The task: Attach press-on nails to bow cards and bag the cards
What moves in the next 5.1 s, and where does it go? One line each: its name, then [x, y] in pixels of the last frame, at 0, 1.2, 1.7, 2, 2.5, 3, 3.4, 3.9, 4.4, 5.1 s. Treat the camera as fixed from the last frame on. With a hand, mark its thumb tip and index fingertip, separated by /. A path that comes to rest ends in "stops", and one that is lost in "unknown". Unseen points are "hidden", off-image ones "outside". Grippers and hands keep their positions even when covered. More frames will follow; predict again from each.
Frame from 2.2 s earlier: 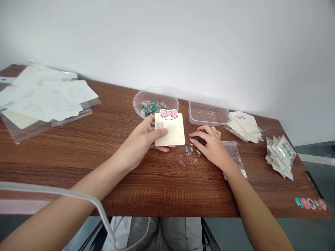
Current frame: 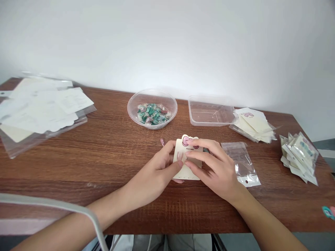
cream card with pink bow: [187, 160] [187, 159] [185, 162] [185, 162] [172, 146] [169, 138] [171, 143] [171, 143] stops
left hand: [191, 159]/[191, 153] [189, 164]/[187, 159] [191, 160]/[186, 159] [191, 161]/[183, 160] [176, 145]/[178, 133] [172, 138]/[173, 126] [176, 141]/[174, 131] [175, 141]/[175, 131] [179, 145]/[180, 130] [178, 143]/[178, 132]
right hand: [189, 158]/[186, 158] [188, 158]/[183, 159] [186, 159]/[182, 161] [187, 159]/[183, 160] [219, 141]/[215, 141] [204, 146]/[199, 145] [197, 151]/[191, 148] [195, 151]/[192, 150] [199, 149]/[196, 149] [194, 146]/[191, 142]

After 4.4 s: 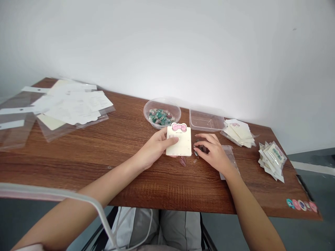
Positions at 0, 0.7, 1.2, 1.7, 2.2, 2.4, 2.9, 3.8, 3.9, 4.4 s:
cream card with pink bow: [179, 141] [178, 140] [178, 140] [181, 144] [183, 151] [184, 152] [184, 153] [183, 155] [183, 154] [180, 146]
pale pink press-on nail: hidden hidden hidden [197, 140] [188, 152] [186, 153] [186, 152] [184, 153] hidden hidden
left hand: [184, 138]/[183, 130] [183, 138]/[182, 131] [183, 138]/[182, 130] [187, 142]/[185, 134] [188, 148]/[190, 143] [189, 150]/[190, 144] [189, 152]/[191, 144] [190, 151]/[188, 147] [190, 151]/[187, 146] [186, 142]/[185, 136]
right hand: [196, 147]/[194, 147] [192, 145]/[190, 141] [191, 145]/[188, 144] [199, 142]/[197, 139] [189, 154]/[187, 150] [187, 154]/[185, 150] [187, 153]/[185, 150] [184, 156]/[184, 151] [185, 161]/[185, 147] [189, 165]/[188, 148]

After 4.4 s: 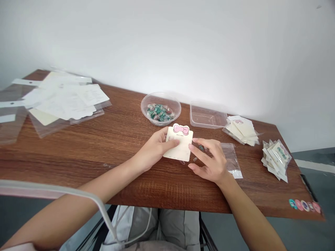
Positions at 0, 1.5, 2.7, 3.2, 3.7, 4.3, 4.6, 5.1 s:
cream card with pink bow: [178, 144] [174, 137] [173, 136] [174, 137] [179, 143] [181, 146] stops
pale pink press-on nail: hidden hidden hidden hidden [193, 142] [185, 147] stops
left hand: [185, 140]/[184, 133] [178, 134]/[179, 126] [177, 131]/[178, 125] [178, 132]/[179, 125] [186, 142]/[183, 134] [185, 144]/[184, 138] stops
right hand: [188, 164]/[187, 147] [207, 137]/[203, 136] [196, 143]/[193, 139] [194, 142]/[192, 141] [196, 144]/[194, 141] [188, 149]/[185, 147] stops

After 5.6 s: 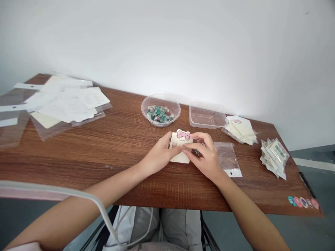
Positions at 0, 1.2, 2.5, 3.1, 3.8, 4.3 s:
cream card with pink bow: [181, 147] [181, 148] [171, 133] [172, 135] [177, 141] [180, 146]
pale pink press-on nail: hidden hidden hidden hidden [193, 141] [187, 148]
left hand: [187, 145]/[183, 140] [185, 146]/[185, 138] [178, 132]/[173, 124] [179, 134]/[173, 126] [183, 140]/[179, 131] [186, 145]/[181, 140]
right hand: [186, 149]/[184, 147] [186, 150]/[186, 140] [187, 143]/[187, 138] [187, 144]/[186, 143] [195, 143]/[194, 140] [189, 150]/[189, 147]

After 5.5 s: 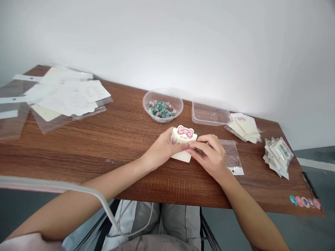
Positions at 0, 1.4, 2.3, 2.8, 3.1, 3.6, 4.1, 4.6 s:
cream card with pink bow: [183, 144] [177, 136] [178, 136] [177, 135] [178, 134] [181, 135] [181, 132] [185, 140]
pale pink press-on nail: [189, 146] [186, 134] [185, 135] [185, 133] [186, 132] [188, 132] [189, 131] hidden
green press-on nail: hidden hidden hidden hidden hidden [217, 129] [209, 134] [185, 149]
left hand: [194, 144]/[186, 136] [186, 134]/[184, 126] [178, 131]/[182, 124] [176, 128]/[181, 122] [175, 126]/[182, 122] [173, 125]/[183, 124] [177, 120]/[182, 125] [186, 129]/[187, 136]
right hand: [189, 147]/[188, 145] [198, 144]/[197, 144] [198, 143]/[197, 145] [195, 146]/[194, 144] [193, 146]/[191, 145] [218, 132]/[219, 129] [210, 137]/[211, 133] [187, 151]/[184, 149]

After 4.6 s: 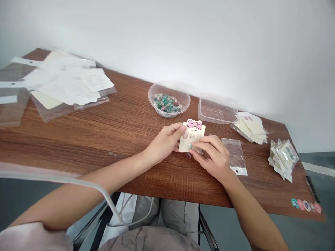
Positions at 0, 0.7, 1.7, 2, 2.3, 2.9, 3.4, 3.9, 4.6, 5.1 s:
cream card with pink bow: [192, 137] [192, 137] [193, 139] [192, 139] [193, 139] [192, 128] [179, 109] [181, 113] [185, 118] [184, 120]
pale pink press-on nail: hidden hidden hidden hidden hidden [189, 127] [176, 107] [178, 111] [181, 116] hidden
pale pink press-on nail: hidden hidden hidden hidden hidden [192, 128] [180, 107] [182, 111] [185, 116] hidden
pale pink press-on nail: hidden hidden hidden hidden hidden [196, 127] [184, 106] [186, 111] [188, 116] hidden
pale pink press-on nail: hidden hidden hidden hidden hidden [199, 127] [187, 106] [189, 111] [191, 117] hidden
small translucent press-on nail: hidden hidden hidden hidden hidden hidden [195, 146] [197, 144] [200, 140] hidden
left hand: [193, 125]/[194, 132] [193, 126]/[193, 134] [195, 129]/[193, 137] [195, 129]/[194, 136] [195, 148]/[197, 134] [194, 137]/[193, 121] [179, 118]/[178, 102] [182, 120]/[172, 102] [186, 125]/[183, 113] [186, 126]/[183, 114]
right hand: [192, 148]/[190, 146] [191, 147]/[189, 146] [188, 148]/[188, 147] [188, 148]/[187, 148] [187, 148]/[188, 149] [212, 138]/[209, 137] [204, 137]/[201, 137] [196, 145]/[194, 145] [205, 140]/[205, 142] [200, 144]/[196, 148]

